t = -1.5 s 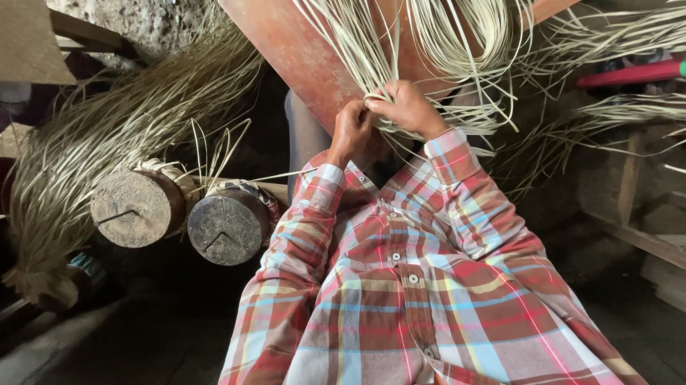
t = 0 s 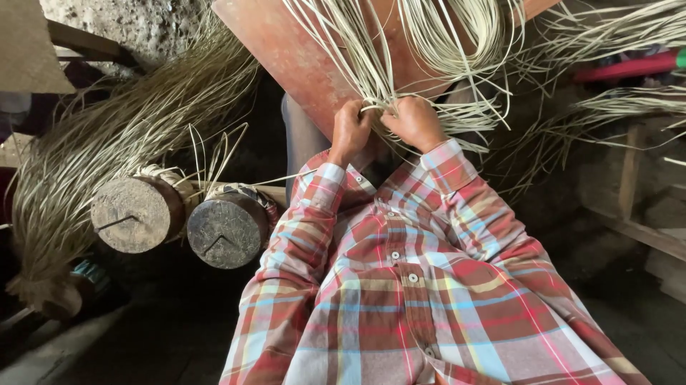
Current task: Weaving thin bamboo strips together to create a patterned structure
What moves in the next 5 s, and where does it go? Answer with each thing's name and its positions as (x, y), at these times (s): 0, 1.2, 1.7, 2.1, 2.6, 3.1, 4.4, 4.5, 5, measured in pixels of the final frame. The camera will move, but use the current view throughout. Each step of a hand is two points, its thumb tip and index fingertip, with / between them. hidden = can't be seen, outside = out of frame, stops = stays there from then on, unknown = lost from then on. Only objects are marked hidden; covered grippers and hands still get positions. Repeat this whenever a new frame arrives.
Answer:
right hand: (382, 113)/(393, 118) (372, 107)/(370, 95) (371, 107)/(373, 99) (383, 123)/(386, 114) (383, 112)/(401, 120) (381, 114)/(386, 113) (379, 101)/(381, 91) (379, 100)/(382, 95) (382, 115)/(386, 105)

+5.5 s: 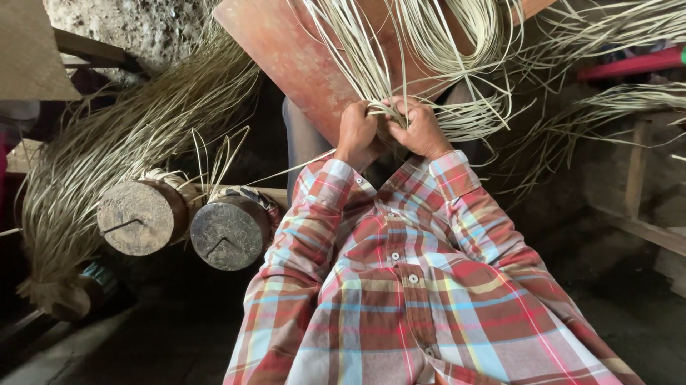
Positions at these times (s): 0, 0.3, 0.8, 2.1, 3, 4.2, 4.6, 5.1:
right hand: (382, 122)/(391, 119) (384, 115)/(389, 116) (384, 114)/(396, 119) (378, 110)/(383, 101) (386, 109)/(393, 106) (383, 111)/(391, 115) (393, 100)/(387, 93) (385, 95)/(390, 96)

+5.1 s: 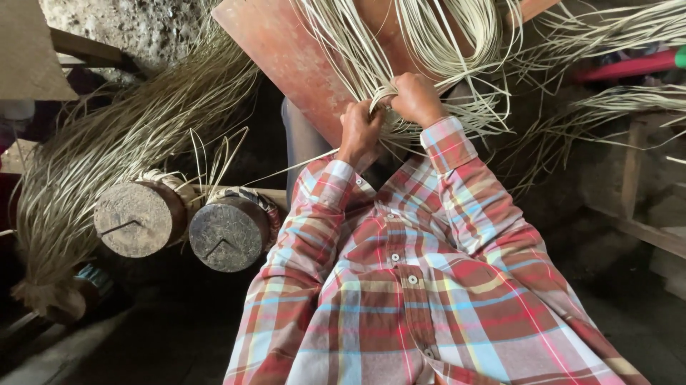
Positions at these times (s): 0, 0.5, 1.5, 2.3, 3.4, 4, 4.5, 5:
partly woven bunch of bamboo strips: (383, 96) (390, 108) (385, 106) (385, 100) (380, 93) (390, 103) stops
right hand: (385, 97)/(389, 97) (393, 121)/(404, 114) (379, 120)/(385, 118) (384, 110)/(398, 114) (382, 96)/(388, 95) (388, 116)/(403, 119) (390, 119)/(396, 115) (398, 108)/(410, 116)

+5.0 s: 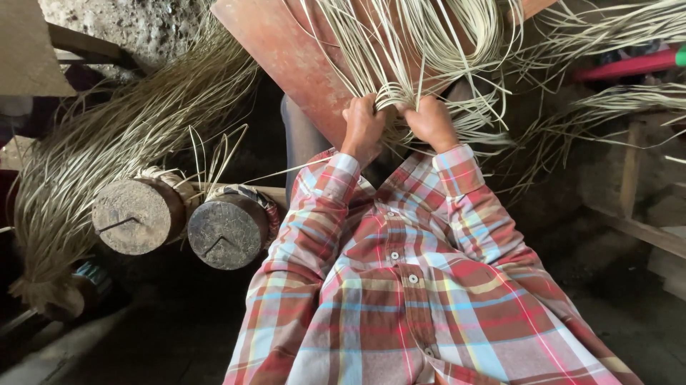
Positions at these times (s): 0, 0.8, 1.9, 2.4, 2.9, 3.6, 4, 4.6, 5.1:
right hand: (398, 107)/(410, 114) (395, 93)/(394, 91) (400, 97)/(400, 93) (399, 98)/(395, 90) (402, 100)/(397, 86) (396, 115)/(407, 113) (402, 107)/(413, 101) (406, 109)/(404, 106) (399, 102)/(395, 93)

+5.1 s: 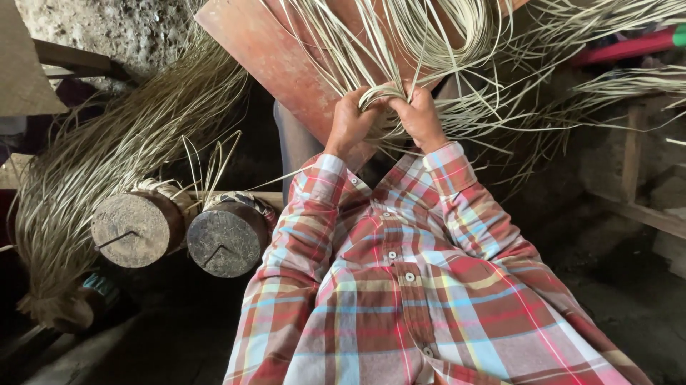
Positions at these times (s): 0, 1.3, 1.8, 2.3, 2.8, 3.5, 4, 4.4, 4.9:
partly woven bunch of bamboo strips: (382, 95) (374, 108) (377, 115) (378, 103) (375, 103) (373, 112) (371, 108) (372, 107) (370, 99)
left hand: (384, 106)/(381, 99) (361, 68)/(363, 65) (239, 1)/(237, 1) (352, 124)/(350, 114) (364, 115)/(360, 113) (298, 27)/(315, 61) (360, 113)/(350, 110) (352, 105)/(350, 111) (367, 107)/(361, 99)
right hand: (389, 100)/(384, 91) (381, 145)/(382, 147) (389, 140)/(391, 140) (383, 130)/(389, 128) (383, 131)/(386, 128) (383, 137)/(384, 133) (383, 137)/(384, 126) (431, 195)/(444, 177) (378, 103)/(386, 122)

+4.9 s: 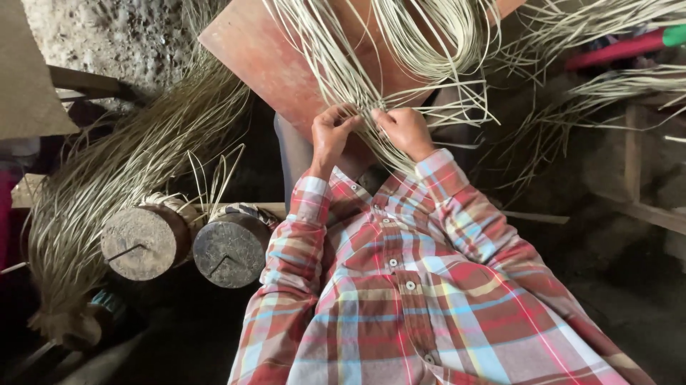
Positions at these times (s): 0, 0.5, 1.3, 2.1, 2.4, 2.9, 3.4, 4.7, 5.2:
single thin bamboo strip: hidden hidden hidden (487, 39) (488, 43) (471, 62) (442, 87) (552, 145) hidden
left hand: (363, 117)/(358, 109) (372, 104)/(361, 117) (330, 85)/(310, 87) (397, 128)/(390, 125) (392, 128)/(388, 124) (396, 125)/(388, 127) (422, 117)/(422, 110) (443, 150)/(463, 135) (384, 92)/(419, 81)
right hand: (373, 113)/(382, 131) (372, 118)/(381, 129) (374, 113)/(372, 125) (468, 56)/(465, 69) (473, 51)/(473, 56) (474, 53)/(472, 58) (478, 68)/(473, 68) (678, 170)/outside unknown

